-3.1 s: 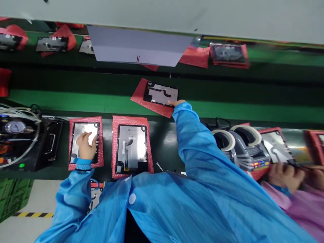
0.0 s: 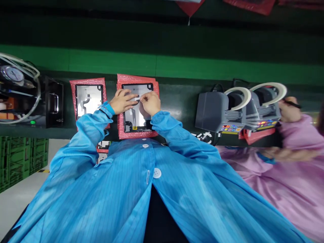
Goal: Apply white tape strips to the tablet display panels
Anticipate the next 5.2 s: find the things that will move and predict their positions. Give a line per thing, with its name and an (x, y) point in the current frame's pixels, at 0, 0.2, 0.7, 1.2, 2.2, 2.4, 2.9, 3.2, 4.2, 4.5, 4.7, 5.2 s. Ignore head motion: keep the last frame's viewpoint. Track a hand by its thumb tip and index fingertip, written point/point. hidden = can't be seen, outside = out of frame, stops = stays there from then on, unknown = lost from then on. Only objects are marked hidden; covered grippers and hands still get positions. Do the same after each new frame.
white tape strip: hidden hidden hidden hidden (216, 129) (220, 131) (168, 115) (160, 112) (151, 110) stops
white tape strip: hidden hidden hidden hidden (233, 136) (245, 137) (185, 102) (174, 99) (162, 100) (161, 102) (156, 105) (152, 104)
left hand: (133, 108)/(137, 105) (133, 108)/(138, 104) (132, 106)/(137, 100) (139, 103)/(137, 97) (156, 105)/(155, 101) (167, 111)/(165, 109) (167, 113)/(158, 116) (159, 110)/(152, 114) (149, 109)/(147, 112) (148, 104)/(147, 103) (152, 102)/(149, 104) (147, 103)/(146, 106)
right hand: (140, 98)/(140, 100) (141, 99)/(139, 101) (142, 96)/(144, 96) (223, 134)/(213, 137) (220, 132)/(227, 136) (223, 132)/(235, 138) (169, 115)/(180, 106) (160, 111)/(171, 103) (150, 108)/(161, 103) (159, 105)/(162, 104) (158, 106)/(156, 107) (152, 104)/(154, 106)

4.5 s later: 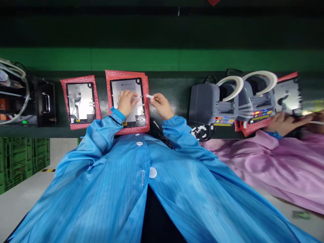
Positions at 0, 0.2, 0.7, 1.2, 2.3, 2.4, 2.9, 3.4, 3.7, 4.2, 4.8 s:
tablet display panel on red bubble wrap: (128, 102) (128, 102) (128, 102) (128, 102) (125, 107) (112, 105) (80, 104) (83, 101) stops
white tape strip: (149, 97) (144, 99) (141, 99) (142, 101) hidden hidden (91, 104) hidden hidden hidden hidden
white tape strip: hidden hidden hidden hidden hidden hidden hidden hidden hidden (222, 127) (228, 132)
left hand: (137, 99)/(137, 99) (141, 97)/(138, 100) (137, 99)/(136, 101) (138, 101)/(137, 104) (105, 103)/(105, 107) (90, 103)/(93, 107) (68, 104)/(69, 104) (129, 99)/(130, 93) (130, 102)/(130, 93) (131, 103)/(131, 94) (129, 103)/(130, 99)
right hand: (147, 99)/(152, 99) (145, 100)/(145, 102) (142, 99)/(144, 101) (143, 102)/(143, 103) (134, 100)/(141, 96) (119, 103)/(126, 94) (99, 114)/(99, 110) (217, 129)/(216, 132) (214, 123)/(211, 126) (220, 128)/(219, 128) (207, 127)/(221, 132)

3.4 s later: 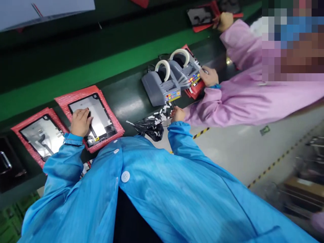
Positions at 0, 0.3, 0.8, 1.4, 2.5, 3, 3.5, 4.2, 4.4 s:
white tape strip: hidden hidden (170, 104) (168, 107) (107, 116) stops
white tape strip: hidden hidden (176, 102) (180, 105) (112, 102) (113, 105) (115, 106) (107, 113) (107, 113)
left hand: (92, 117)/(92, 111) (95, 118)/(92, 110) (97, 119)/(94, 110) (93, 120)/(93, 116) (104, 116)/(104, 120) (105, 116)/(105, 120) (103, 116)/(102, 117) (102, 114)/(102, 117) (102, 114)/(102, 117)
right hand: (175, 105)/(175, 108) (170, 102)/(169, 105) (176, 103)/(175, 104) (166, 108)/(176, 107) (106, 114)/(112, 105) (109, 115)/(113, 107) (109, 114)/(115, 108) (103, 114)/(109, 113) (104, 114)/(109, 114)

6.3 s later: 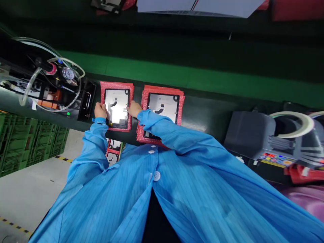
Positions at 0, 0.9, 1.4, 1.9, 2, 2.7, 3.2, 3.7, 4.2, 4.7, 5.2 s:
white tape strip: hidden hidden (260, 160) (256, 157) (234, 146) (187, 124) (175, 119) stops
white tape strip: hidden hidden (275, 165) (288, 166) (263, 144) (202, 115) (184, 110) (182, 113) (178, 116) (178, 115) (174, 115)
left hand: (102, 105)/(101, 106) (184, 116)/(182, 114) (188, 120)/(186, 120) (203, 131)/(201, 130) (209, 135)/(207, 132) (183, 122)/(178, 125) (171, 118)/(169, 119) (169, 119)/(167, 119) (173, 113)/(170, 116) (170, 114)/(169, 116) (168, 114)/(168, 116)
right hand: (125, 108)/(126, 105) (261, 158)/(255, 161) (273, 160)/(266, 167) (259, 158)/(277, 167) (239, 147)/(259, 151) (188, 124)/(200, 118) (174, 118)/(182, 112) (171, 118)/(183, 114) (175, 121)/(181, 118) (178, 117)/(181, 117) (173, 115)/(177, 117)

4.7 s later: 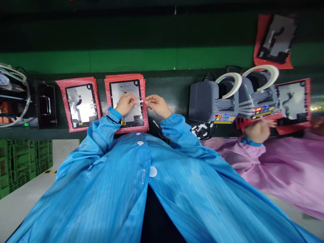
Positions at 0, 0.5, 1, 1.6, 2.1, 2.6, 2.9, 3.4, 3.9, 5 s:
tablet display panel on red bubble wrap: (127, 103) (127, 103) (127, 103) (127, 104) (87, 106) (81, 103) stops
white tape strip: hidden hidden hidden hidden hidden hidden hidden (212, 123) (211, 120) (143, 106)
white tape strip: hidden hidden hidden hidden hidden hidden hidden (226, 127) (230, 126) (152, 93)
left hand: (135, 102)/(134, 104) (135, 101)/(135, 104) (135, 102)/(135, 104) (111, 101)/(110, 102) (75, 105)/(75, 108) (85, 98)/(81, 95) (133, 101)/(132, 98) (145, 103)/(144, 102) (147, 106)/(147, 105) (139, 106)/(137, 108)
right hand: (140, 103)/(144, 102) (139, 101)/(142, 103) (137, 103)/(144, 103) (143, 103)/(145, 104) (103, 101)/(104, 101) (158, 117)/(158, 119) (210, 123)/(208, 125) (224, 125)/(218, 129) (216, 124)/(225, 130) (142, 105)/(153, 98)

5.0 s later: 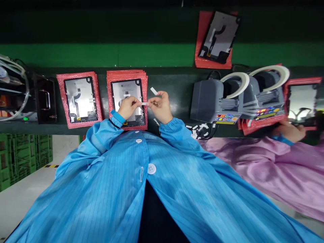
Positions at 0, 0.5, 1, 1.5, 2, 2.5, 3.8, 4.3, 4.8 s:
tablet display panel on red bubble wrap: (128, 102) (128, 102) (128, 102) (128, 102) (128, 102) (128, 102) (88, 100) (84, 102) (80, 101)
tablet display panel on red bubble wrap: (219, 38) (219, 38) (219, 38) (219, 38) (219, 38) (219, 38) (219, 38) (138, 12) hidden
white tape strip: (154, 90) (149, 94) (152, 96) (142, 99) (141, 101) (141, 102) (101, 95) hidden hidden
left hand: (140, 103)/(138, 106) (138, 104)/(137, 107) (136, 102)/(135, 101) (137, 98)/(135, 101) (137, 100)/(136, 103) (138, 101)/(136, 102) (74, 103)/(74, 107) (67, 101)/(66, 106) (111, 72)/(110, 73)
right hand: (144, 102)/(155, 95) (143, 104)/(151, 98) (143, 103)/(152, 99) (141, 100)/(144, 100) (143, 101)/(144, 102) (139, 101)/(146, 103) (105, 93)/(104, 91) (140, 54)/(142, 53) unknown

